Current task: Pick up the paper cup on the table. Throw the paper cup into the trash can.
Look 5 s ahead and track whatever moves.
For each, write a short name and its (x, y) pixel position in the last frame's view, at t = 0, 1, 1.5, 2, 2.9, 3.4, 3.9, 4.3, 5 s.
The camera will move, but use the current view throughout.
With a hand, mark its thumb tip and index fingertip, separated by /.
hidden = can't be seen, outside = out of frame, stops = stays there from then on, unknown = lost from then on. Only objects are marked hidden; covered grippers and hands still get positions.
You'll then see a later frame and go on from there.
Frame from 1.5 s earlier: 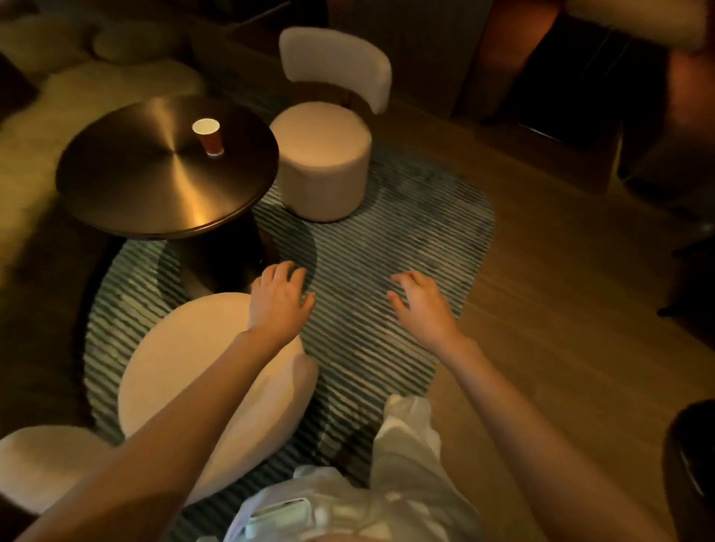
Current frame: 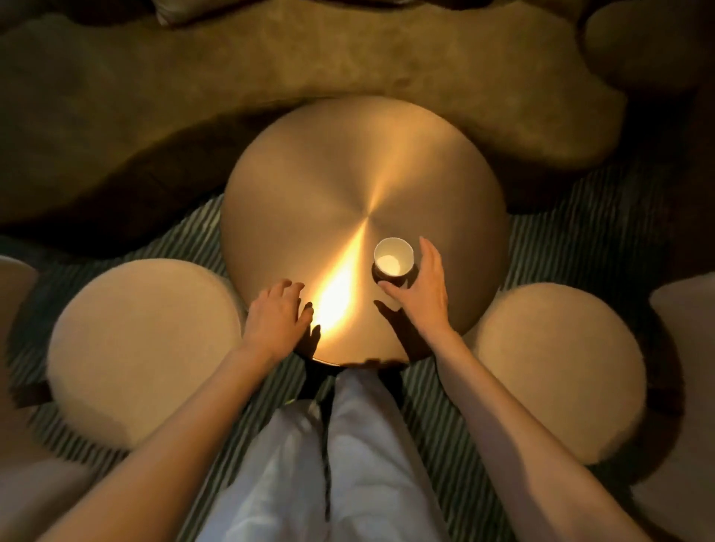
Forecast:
red paper cup: (393, 260) (166, 464) outside outside outside outside outside outside outside
left hand: (311, 305)/(301, 280) (148, 483)/(171, 471) outside outside outside outside outside outside outside
right hand: (380, 282)/(420, 240) (164, 513)/(136, 436) outside outside outside outside outside outside outside

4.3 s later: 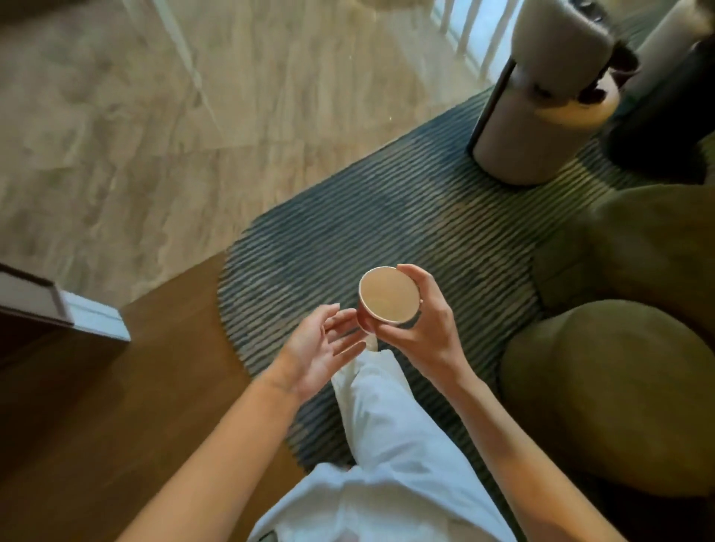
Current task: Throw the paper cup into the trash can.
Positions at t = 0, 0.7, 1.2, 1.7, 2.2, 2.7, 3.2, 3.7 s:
red paper cup: (388, 298) (407, 22) outside outside outside outside outside (645, 13)
left hand: (340, 307)/(359, 315) (372, 36)/(386, 56) outside outside outside outside outside (643, 8)/(649, 13)
right hand: (367, 323)/(401, 266) (388, 26)/(421, 8) outside outside outside outside outside (638, 22)/(638, 36)

